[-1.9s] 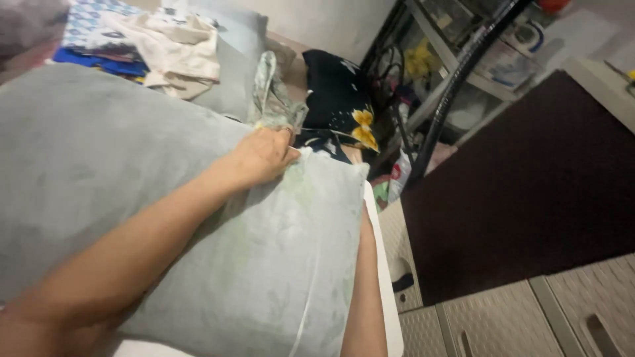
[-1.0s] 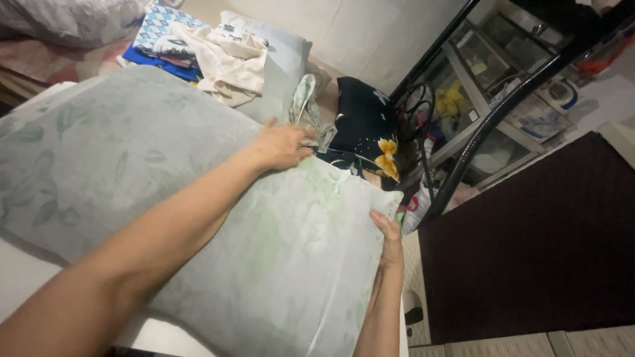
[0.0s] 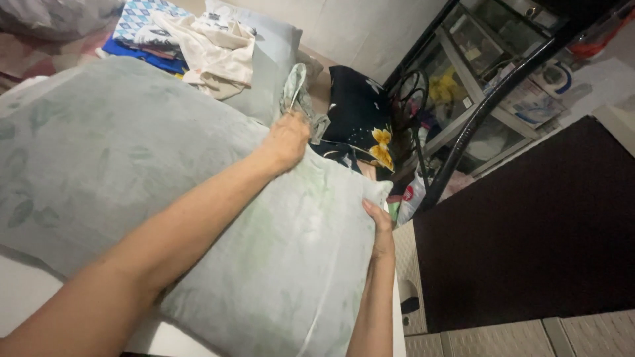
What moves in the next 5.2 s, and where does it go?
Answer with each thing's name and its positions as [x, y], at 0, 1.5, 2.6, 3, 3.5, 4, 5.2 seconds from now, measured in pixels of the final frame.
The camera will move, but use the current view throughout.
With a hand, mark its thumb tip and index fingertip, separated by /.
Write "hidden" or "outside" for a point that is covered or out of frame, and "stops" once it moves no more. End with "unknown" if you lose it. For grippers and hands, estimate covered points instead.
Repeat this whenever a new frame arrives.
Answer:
navy pillow in pale green floral pillowcase: [179, 198] [158, 189] [174, 193] [167, 195] [148, 199] [143, 195] [147, 199]
left hand: [306, 136]/[304, 134] [272, 132]/[277, 126] [267, 127]/[266, 118] [283, 145]/[281, 140] [244, 355]/[266, 320] [238, 332]/[225, 339] [180, 336]/[199, 322]
right hand: [369, 202]/[365, 199] [290, 297]/[292, 282] [284, 304]/[283, 287] [289, 316]/[291, 302] [292, 321]/[300, 305] [361, 344]/[369, 344] [360, 346]/[359, 338]

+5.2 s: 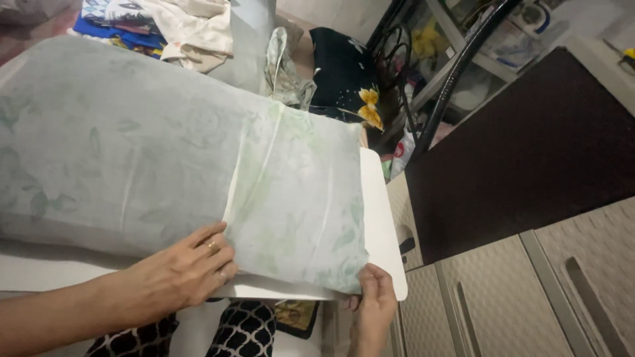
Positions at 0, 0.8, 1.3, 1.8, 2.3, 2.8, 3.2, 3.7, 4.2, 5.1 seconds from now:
navy pillow in pale green floral pillowcase: [164, 164] [156, 172] [164, 181] [174, 207] [170, 202] [173, 201] [169, 201] [178, 197] [172, 192] [166, 204]
left hand: [215, 274]/[229, 262] [179, 155]/[191, 154] [122, 100]/[68, 69] [134, 149]/[80, 116] [273, 116]/[261, 113] [256, 103]/[249, 103] [250, 93]/[250, 100] [263, 111]/[261, 107] [257, 91]/[257, 95] [237, 92]/[234, 97]
right hand: [368, 273]/[367, 268] [348, 252]/[342, 264] [357, 262]/[355, 263] [413, 248]/[423, 231] [331, 134]/[332, 130] [325, 133]/[325, 133] [333, 132]/[335, 135] [333, 130]/[337, 136] [335, 130]/[339, 133] [321, 130]/[332, 136]

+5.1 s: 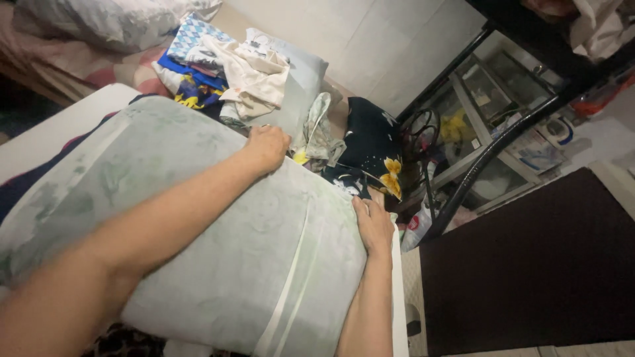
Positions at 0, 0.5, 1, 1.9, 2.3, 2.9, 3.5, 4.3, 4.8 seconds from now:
navy pillow in pale green floral pillowcase: [193, 233] [203, 226] [201, 228] [205, 229] [210, 236] [210, 228] [217, 234] [221, 232] [220, 226]
left hand: [284, 146]/[280, 149] [294, 188]/[278, 184] [279, 186]/[277, 180] [283, 179]/[267, 183] [287, 253]/[250, 222] [244, 247]/[236, 248] [252, 322]/[213, 293] [187, 290]/[177, 299] [203, 332]/[189, 303]
right hand: [354, 196]/[360, 202] [356, 198]/[362, 203] [356, 197]/[362, 203] [335, 228]/[348, 211] [335, 228]/[349, 213] [338, 228]/[351, 214] [334, 247]/[353, 231] [326, 262]/[351, 240] outside/[339, 313]

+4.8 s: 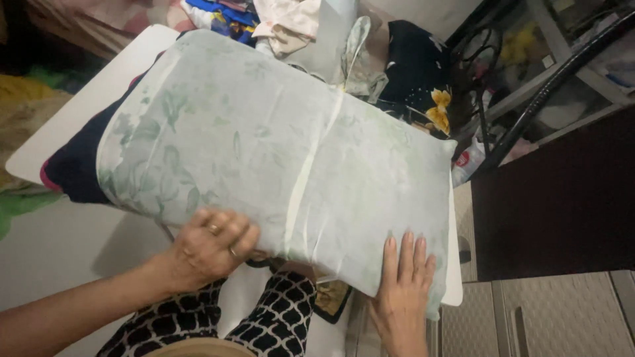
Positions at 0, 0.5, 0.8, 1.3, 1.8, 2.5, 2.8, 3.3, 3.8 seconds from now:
navy pillow in pale green floral pillowcase: [273, 159] [277, 159] [274, 154] [272, 149] [274, 164] [274, 158] [277, 163] [285, 173] [292, 175]
left hand: [269, 252]/[254, 226] [275, 232]/[274, 234] [276, 234]/[273, 238] [230, 222]/[227, 230] [263, 217]/[216, 203] [218, 171]/[195, 186] [241, 150]/[208, 161] [299, 80]/[284, 79] [208, 45]/[207, 51]
right hand: [360, 294]/[394, 241] [401, 283]/[418, 225] [417, 271]/[427, 211] [417, 278]/[422, 215] [376, 268]/[403, 226] [382, 222]/[414, 202] [387, 210]/[413, 191] [370, 129]/[382, 120] [376, 117]/[389, 122]

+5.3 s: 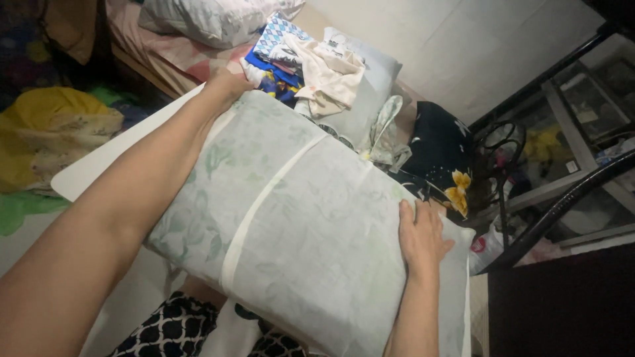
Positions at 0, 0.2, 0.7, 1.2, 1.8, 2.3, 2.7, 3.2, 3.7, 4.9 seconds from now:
navy pillow in pale green floral pillowcase: [303, 228] [299, 227] [311, 220] [310, 224] [303, 223] [304, 222] [303, 222] [299, 226] [292, 231] [412, 186]
left hand: [268, 86]/[236, 78] [261, 84]/[230, 76] [245, 75]/[233, 70] [250, 76]/[229, 79] [225, 104]/[213, 109] [211, 108]/[197, 114] [171, 203]/[166, 196] [137, 216]/[137, 231] [113, 197]/[110, 216] [226, 98]/[221, 90]
right hand: [405, 199]/[417, 200] [405, 199]/[416, 201] [408, 202]/[418, 200] [408, 199]/[417, 200] [406, 200]/[417, 202] [409, 201]/[419, 202] [409, 199]/[418, 201] [409, 209]/[417, 204] [415, 212]/[423, 208] outside

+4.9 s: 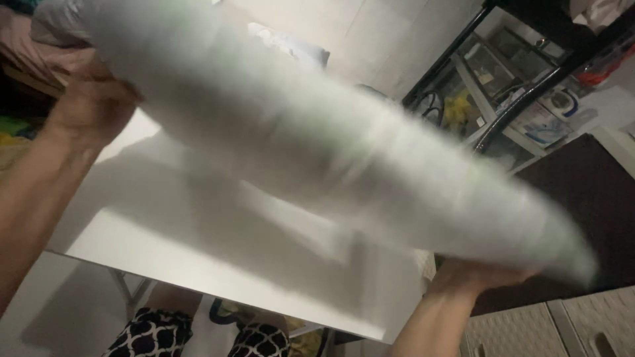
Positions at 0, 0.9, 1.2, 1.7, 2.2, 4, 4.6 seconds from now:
navy pillow in pale green floral pillowcase: [322, 144] [255, 201] [255, 202] [258, 195] [247, 195] [247, 200] [243, 196]
left hand: [142, 95]/[134, 87] [167, 132]/[152, 138] [195, 136]/[173, 136] [194, 148]/[190, 149] [173, 125]/[161, 118] [130, 177]/[157, 147] [206, 116]/[195, 128]
right hand: [547, 251]/[534, 208] [407, 217]/[411, 216] [410, 228]/[411, 228] [416, 227]/[408, 244] [406, 258]/[417, 250] [411, 209]/[419, 216] [389, 187]/[399, 176]

